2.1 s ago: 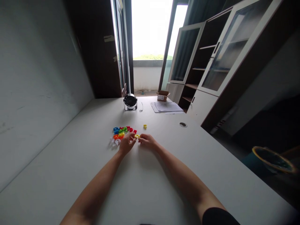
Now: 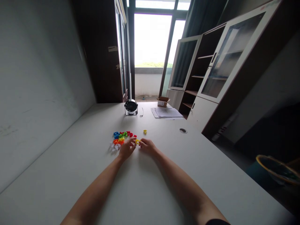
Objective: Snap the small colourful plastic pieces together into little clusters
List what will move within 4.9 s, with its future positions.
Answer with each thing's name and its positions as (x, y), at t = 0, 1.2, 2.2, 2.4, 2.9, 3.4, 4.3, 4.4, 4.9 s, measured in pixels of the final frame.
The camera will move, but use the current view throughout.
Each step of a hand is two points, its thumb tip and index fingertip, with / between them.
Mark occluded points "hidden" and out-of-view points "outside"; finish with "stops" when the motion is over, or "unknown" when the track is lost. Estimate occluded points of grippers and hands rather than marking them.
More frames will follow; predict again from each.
yellow plastic piece: (137, 142) (136, 151) (137, 141) stops
left hand: (135, 145)/(136, 139) (132, 142)/(133, 143) (135, 143)/(136, 142) (135, 143)/(135, 143) (136, 145)/(136, 141) (136, 144)/(137, 141) (136, 143)/(138, 143) (136, 143)/(138, 144) (135, 143)/(136, 146)
right hand: (139, 142)/(140, 146) (138, 153)/(137, 150) (138, 144)/(137, 141) (138, 145)/(137, 141) (138, 143)/(138, 143) (139, 141)/(139, 142) (138, 143)/(138, 141) stops

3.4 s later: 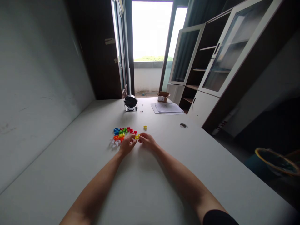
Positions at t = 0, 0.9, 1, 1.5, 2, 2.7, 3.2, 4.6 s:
yellow plastic piece: (137, 137) (137, 136) (137, 136) (137, 136) (137, 136) (137, 137) (137, 137) (150, 131)
right hand: (140, 137)/(139, 138) (139, 138)/(139, 137) (138, 139)/(139, 137) (138, 139)/(138, 136) (138, 140)/(138, 137) (139, 138)/(139, 136) (138, 140)/(139, 137) (152, 132)/(150, 131)

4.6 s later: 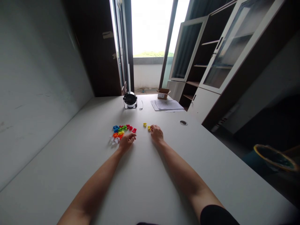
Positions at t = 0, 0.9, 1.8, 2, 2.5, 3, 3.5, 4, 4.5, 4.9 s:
yellow plastic piece: (121, 133) (121, 133) (121, 133) (121, 133) (121, 133) (121, 133) (121, 133) (124, 133) (127, 134) (129, 134)
orange plastic piece: (121, 136) (121, 136) (121, 136) (121, 136) (124, 136) (126, 135) (128, 135) (129, 135) hidden hidden
left hand: (134, 138)/(136, 137) (134, 138)/(137, 137) (134, 138)/(137, 138) (134, 138)/(137, 137) (126, 135)/(127, 131) (129, 139)/(134, 133) (128, 136)/(129, 132) (130, 136)/(131, 133) (132, 138)/(134, 136) (129, 136)/(130, 132)

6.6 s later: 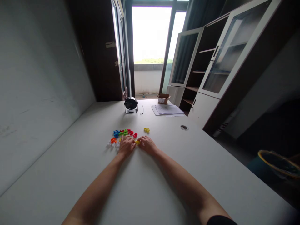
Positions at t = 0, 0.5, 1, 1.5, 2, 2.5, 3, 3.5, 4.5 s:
yellow plastic piece: (138, 142) (137, 141) (138, 140) (137, 141) (138, 141) (137, 139) (137, 139) (139, 138) (144, 134)
left hand: (136, 144)/(135, 144) (136, 144)/(137, 141) (137, 142)/(137, 140) (135, 141)/(136, 140) (136, 143)/(137, 138) stops
right hand: (140, 144)/(138, 142) (140, 141)/(140, 141) (140, 141)/(139, 139) (139, 143)/(138, 141) (139, 140)/(140, 144) (139, 141)/(138, 139) (140, 142)/(139, 140) (141, 140)/(142, 138) (143, 139)/(144, 137)

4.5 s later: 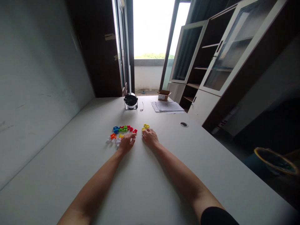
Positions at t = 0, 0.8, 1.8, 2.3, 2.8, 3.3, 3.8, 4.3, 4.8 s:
yellow plastic piece: (121, 136) (121, 136) hidden hidden (123, 133) (127, 131) (128, 135) (135, 135) (135, 136)
orange plastic piece: hidden hidden (129, 137) (129, 137) (129, 138) hidden hidden hidden (121, 138)
left hand: (134, 138)/(138, 135) (133, 137)/(136, 136) (123, 135)/(125, 133) (124, 135)/(125, 134) (124, 135)/(124, 133) (127, 133)/(128, 130) (127, 136)/(128, 135) (133, 136)/(134, 135) (133, 136)/(135, 136)
right hand: (143, 135)/(143, 133) (142, 133)/(143, 131) (138, 140)/(136, 140) (134, 144)/(131, 139) (133, 147)/(129, 140) (134, 143)/(130, 139) (140, 137)/(139, 138) (138, 138)/(137, 133) (138, 138)/(136, 136)

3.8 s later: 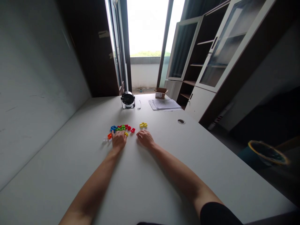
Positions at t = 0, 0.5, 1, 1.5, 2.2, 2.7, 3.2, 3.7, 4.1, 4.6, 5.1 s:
yellow plastic piece: (126, 134) (133, 134) (133, 135) (135, 134) (135, 134) (136, 134) (135, 136) (136, 135) stops
left hand: (125, 135)/(126, 134) (131, 135)/(132, 134) (131, 135)/(133, 135) (133, 137)/(134, 134) (133, 137)/(133, 137) (133, 136)/(134, 136) stops

